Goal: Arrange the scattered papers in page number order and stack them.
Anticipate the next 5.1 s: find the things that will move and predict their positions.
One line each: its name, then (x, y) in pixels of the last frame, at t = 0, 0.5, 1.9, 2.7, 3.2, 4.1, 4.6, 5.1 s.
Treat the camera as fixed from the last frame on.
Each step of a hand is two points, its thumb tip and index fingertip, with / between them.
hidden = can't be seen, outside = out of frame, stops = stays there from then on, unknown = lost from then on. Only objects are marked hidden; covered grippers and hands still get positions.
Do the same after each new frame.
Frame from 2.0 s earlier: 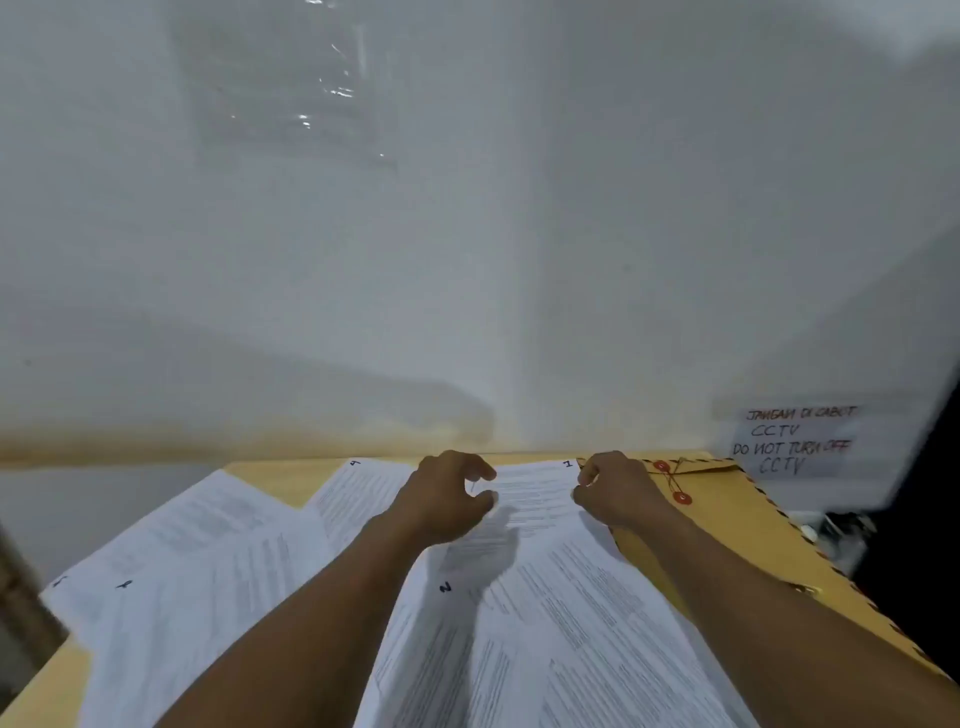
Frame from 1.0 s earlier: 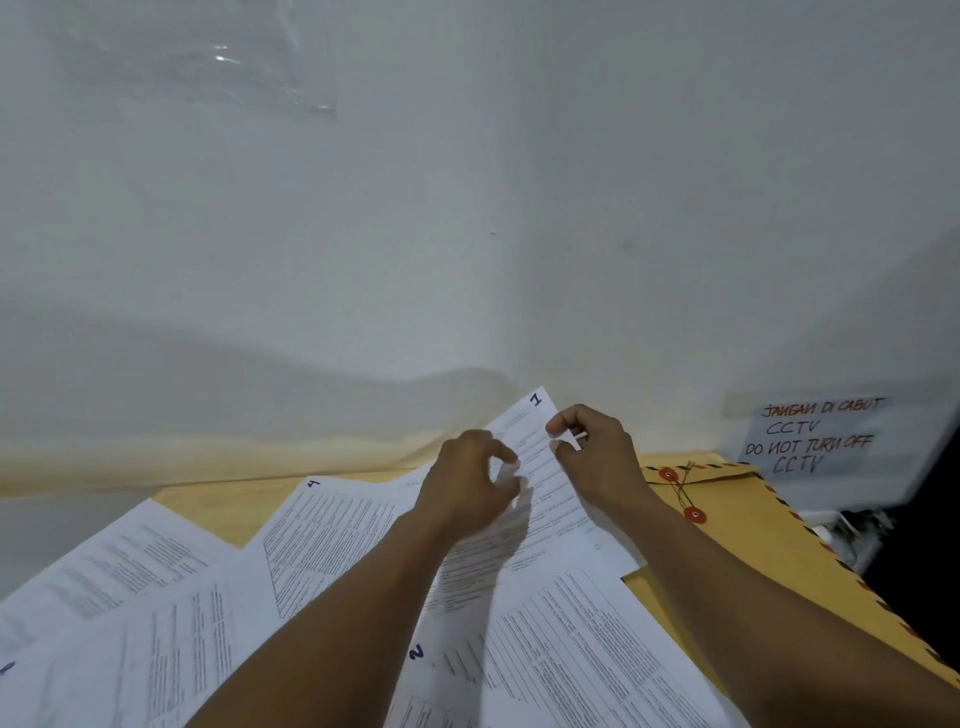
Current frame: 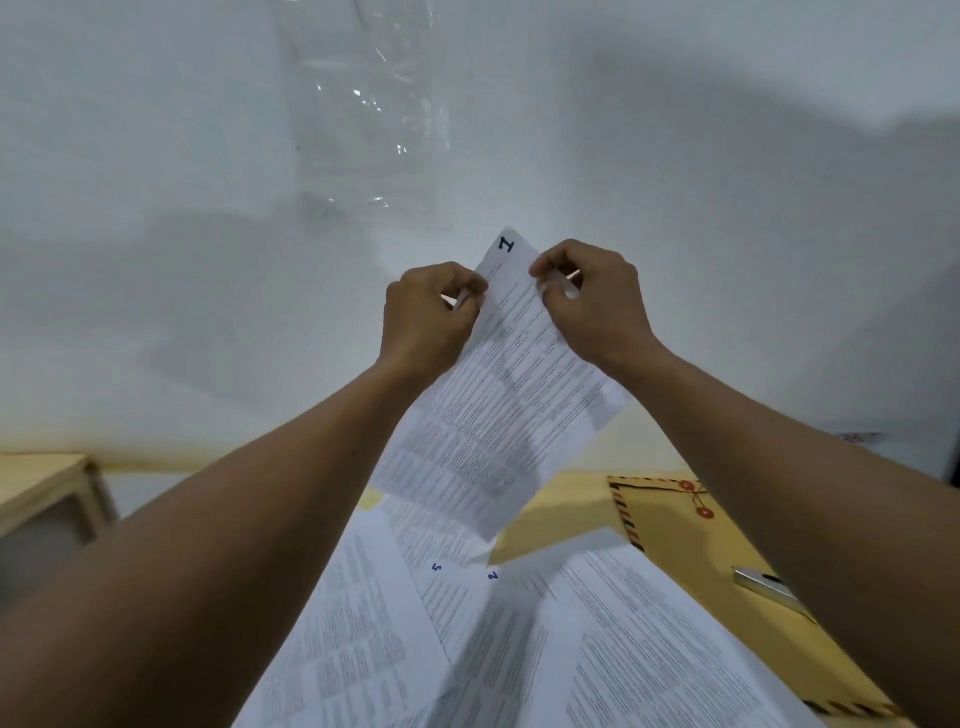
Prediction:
printed sheet numbered 1: (495, 398) (429, 651) (465, 673) (488, 485) (470, 501) (388, 571) (263, 662) outside
printed sheet numbered 2: (660, 638) (660, 638) (674, 648) (518, 485) (484, 502) (404, 575) (297, 657) outside
left hand: (475, 287)/(483, 282) (425, 497)/(427, 490) (468, 542)/(474, 535) (478, 377)/(492, 373) (470, 379)/(475, 371) (395, 423)/(392, 420) (263, 487)/(259, 466) (205, 586)/(201, 570)
right hand: (548, 278)/(532, 274) (475, 474)/(466, 471) (606, 499)/(581, 504) (579, 380)/(560, 369) (530, 392)/(531, 379) (452, 418)/(441, 411) (331, 461)/(315, 460) (281, 548)/(265, 560)

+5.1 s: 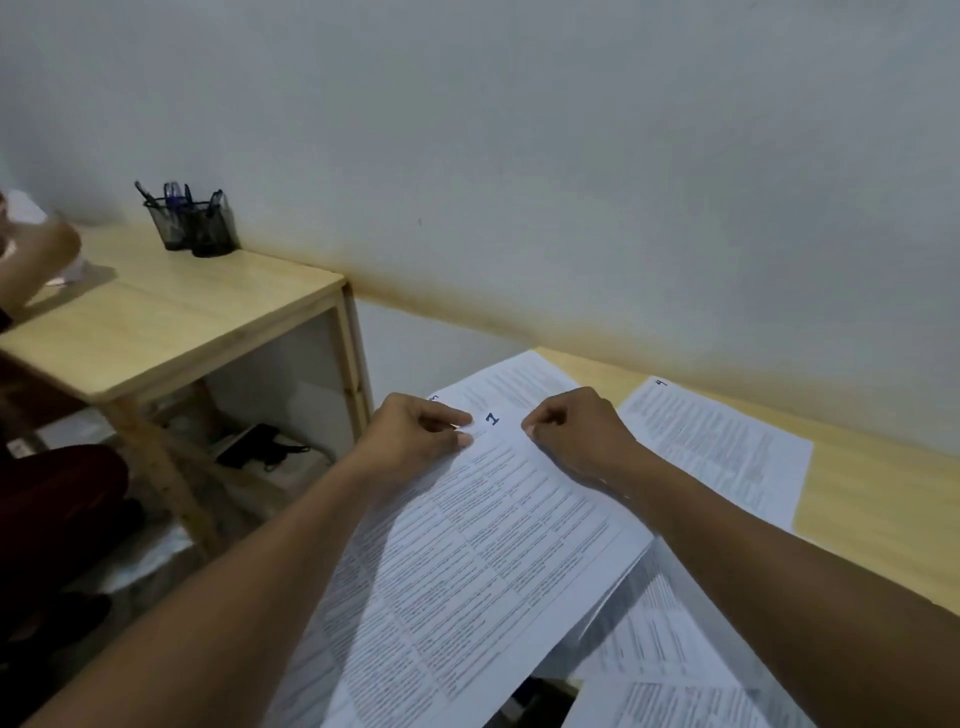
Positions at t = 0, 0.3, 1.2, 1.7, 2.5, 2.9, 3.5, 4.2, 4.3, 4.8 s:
printed sheet numbered 1: (458, 585) (447, 560) (457, 521) (470, 522) (506, 473) (611, 430) (625, 401) (531, 588) (538, 588) (580, 571)
printed sheet numbered 2: (465, 593) (458, 573) (463, 530) (464, 534) hidden hidden hidden hidden hidden hidden
printed sheet numbered 3: (510, 387) (510, 387) (575, 425) (564, 430) (573, 361) (668, 231) (699, 359) hidden hidden hidden
left hand: (473, 437)/(470, 421) (454, 427)/(454, 412) (446, 402)/(446, 387) (449, 417)/(448, 405) (483, 335)/(483, 320) (607, 267)/(606, 250) (661, 205)/(671, 180) (544, 418)/(543, 402) (549, 426)/(546, 409) (582, 415)/(584, 403)
right hand: (541, 423)/(524, 430) (544, 416)/(537, 413) (502, 397)/(500, 378) (484, 391)/(479, 369) (541, 295)/(528, 296) (746, 162)/(731, 156) (755, 242)/(761, 230) (603, 443)/(601, 445) (609, 448)/(601, 451) (646, 434)/(633, 447)

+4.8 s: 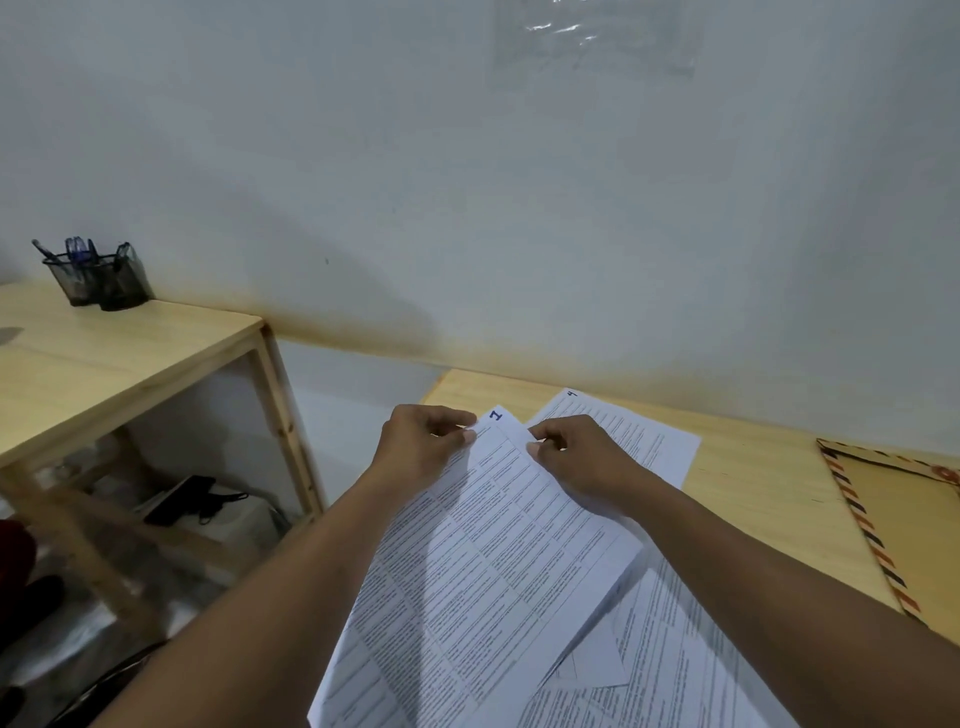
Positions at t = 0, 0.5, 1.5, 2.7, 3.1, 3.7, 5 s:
printed sheet numbered 1: (477, 578) (511, 548) (534, 525) (565, 458) (579, 416) (535, 413) (473, 563)
printed sheet numbered 4: (638, 447) (620, 454) (642, 441) (621, 279) (617, 264) (542, 341) hidden
left hand: (472, 431)/(474, 419) (504, 410)/(504, 398) (532, 389)/(535, 378) (578, 321)/(584, 307) (598, 261)/(603, 247) (570, 252)/(583, 244) (482, 401)/(487, 385)
right hand: (530, 441)/(519, 455) (603, 418)/(610, 407) (650, 394)/(632, 372) (733, 283)/(741, 268) (738, 269)/(757, 248) (656, 321)/(653, 300) (555, 419)/(538, 408)

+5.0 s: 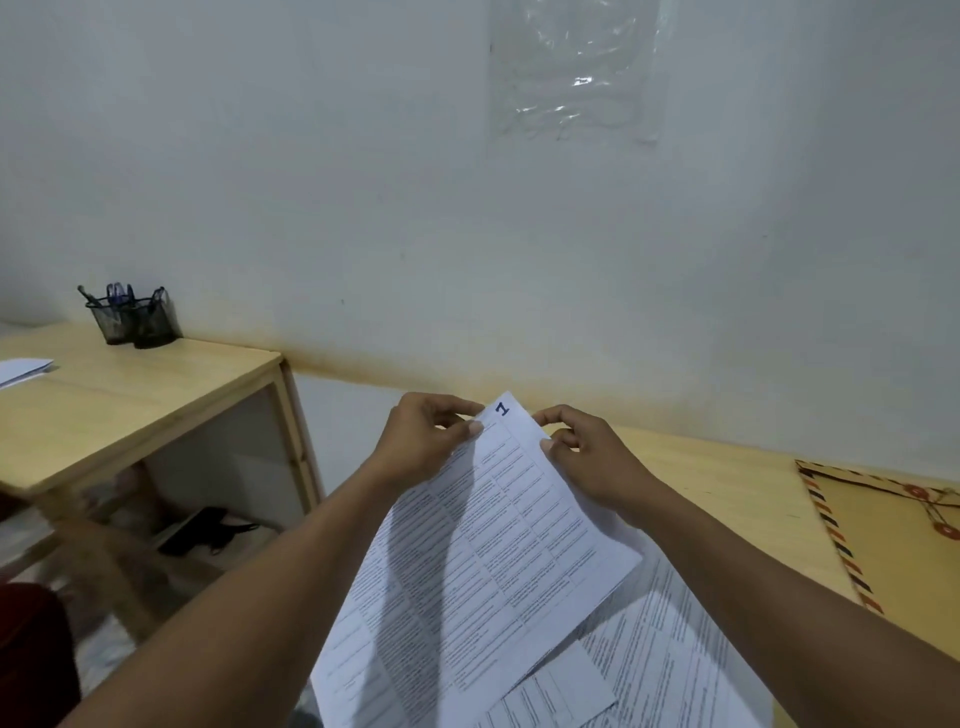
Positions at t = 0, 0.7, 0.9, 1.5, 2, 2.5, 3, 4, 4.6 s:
printed sheet numbered 1: (473, 570) (499, 614) (504, 609) (507, 636) (537, 649) (536, 646) (541, 649) (646, 541) (669, 553)
printed sheet numbered 5: (675, 653) (675, 653) (675, 653) (675, 653) (684, 718) (683, 715) (685, 707) (726, 504) (704, 549)
left hand: (481, 423)/(485, 409) (500, 478)/(506, 452) (501, 465)/(514, 444) (505, 489)/(518, 470) (530, 504)/(542, 487) (530, 507)/(543, 490) (528, 516)/(543, 499) (640, 410)/(655, 391) (650, 414)/(659, 391)
right hand: (546, 440)/(530, 430) (567, 480)/(542, 464) (574, 480)/(552, 461) (614, 526)/(606, 494) (626, 520)/(608, 509) (623, 522)/(613, 501) (618, 528)/(614, 498) (732, 381)/(718, 388) (711, 412)/(695, 400)

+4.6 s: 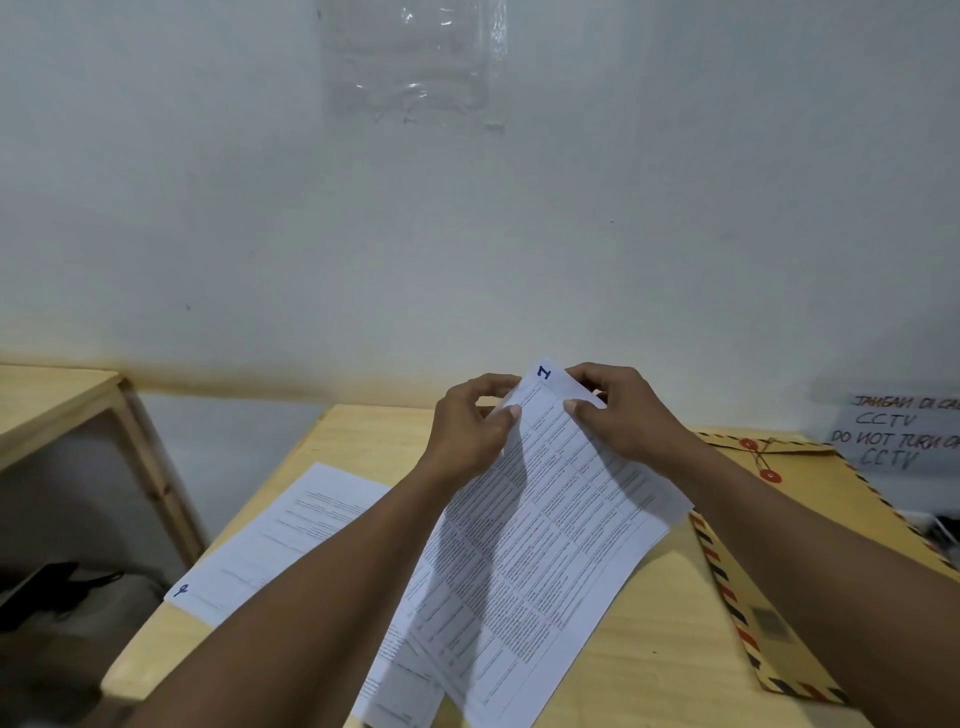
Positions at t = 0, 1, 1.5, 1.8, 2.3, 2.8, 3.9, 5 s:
printed sheet numbered 1: (537, 540) (543, 336) (434, 490) (339, 630) outside (294, 725) (352, 656) (467, 593)
printed sheet numbered 6: (300, 555) (300, 555) (300, 555) (300, 555) (300, 555) (412, 633) (451, 646) (455, 608)
left hand: (514, 404)/(522, 380) (487, 257)/(508, 222) (385, 325)/(403, 326) (302, 487)/(322, 480) (239, 606)/(264, 581) (280, 567)/(304, 545) (332, 525)/(355, 509) (442, 459)/(463, 448)
right hand: (568, 396)/(554, 386) (595, 224)/(580, 191) (480, 280)/(449, 257) (393, 432)/(370, 429) (397, 541)/(370, 542) (475, 557)/(486, 550) (441, 518)/(456, 479) (529, 452)/(525, 442)

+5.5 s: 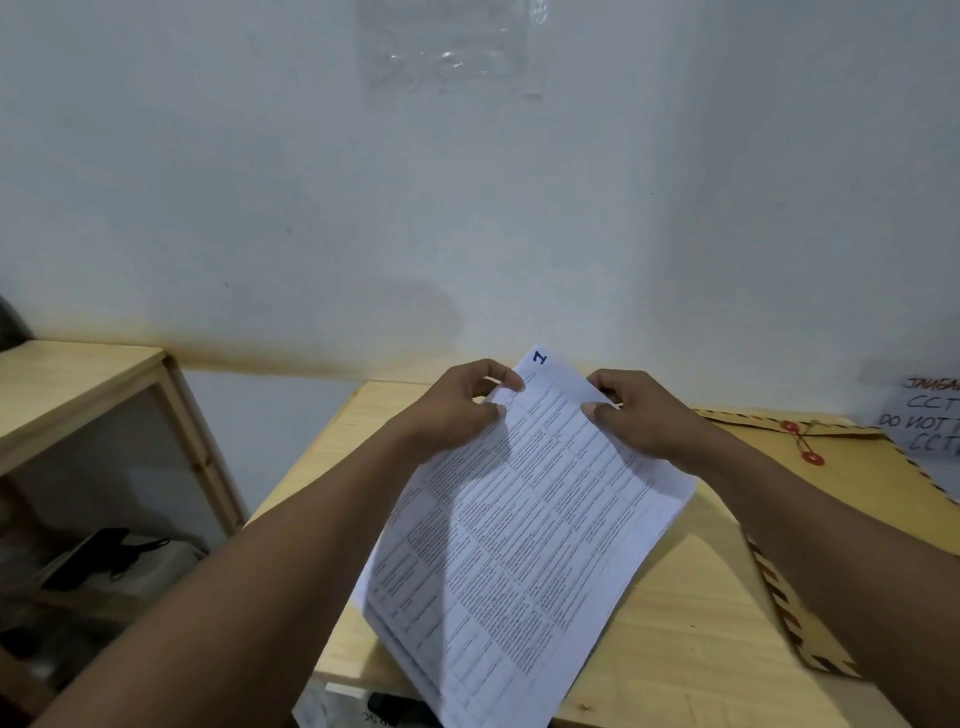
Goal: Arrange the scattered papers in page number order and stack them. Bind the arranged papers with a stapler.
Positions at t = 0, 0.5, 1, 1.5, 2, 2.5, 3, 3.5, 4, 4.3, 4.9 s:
printed sheet numbered 1: (522, 540) (542, 525) (583, 544) (633, 560) (653, 566) (657, 566) (659, 594) (660, 595) (631, 571) (632, 581) (551, 542)
yellow and silver stapler: (931, 562) (931, 562) (931, 562) (931, 562) (931, 562) (931, 562) (892, 548) (799, 440) (731, 411) (718, 409) (618, 409)
left hand: (498, 406)/(518, 390) (517, 401)/(549, 390) (564, 419)/(589, 413) (643, 414)/(659, 389) (662, 416)/(684, 395) (686, 417)/(702, 394) (697, 441)/(717, 429) (691, 436)/(712, 423) (655, 421)/(674, 405) (653, 425)/(671, 407) (493, 407)/(516, 388)
right hand: (587, 400)/(577, 406) (619, 394)/(599, 372) (671, 397)/(655, 383) (720, 423)/(708, 404) (735, 430)/(728, 417) (755, 435)/(742, 418) (895, 571)/(907, 541) (774, 429)/(774, 437) (709, 399)/(703, 406) (691, 403)/(694, 404) (606, 420)/(612, 411)

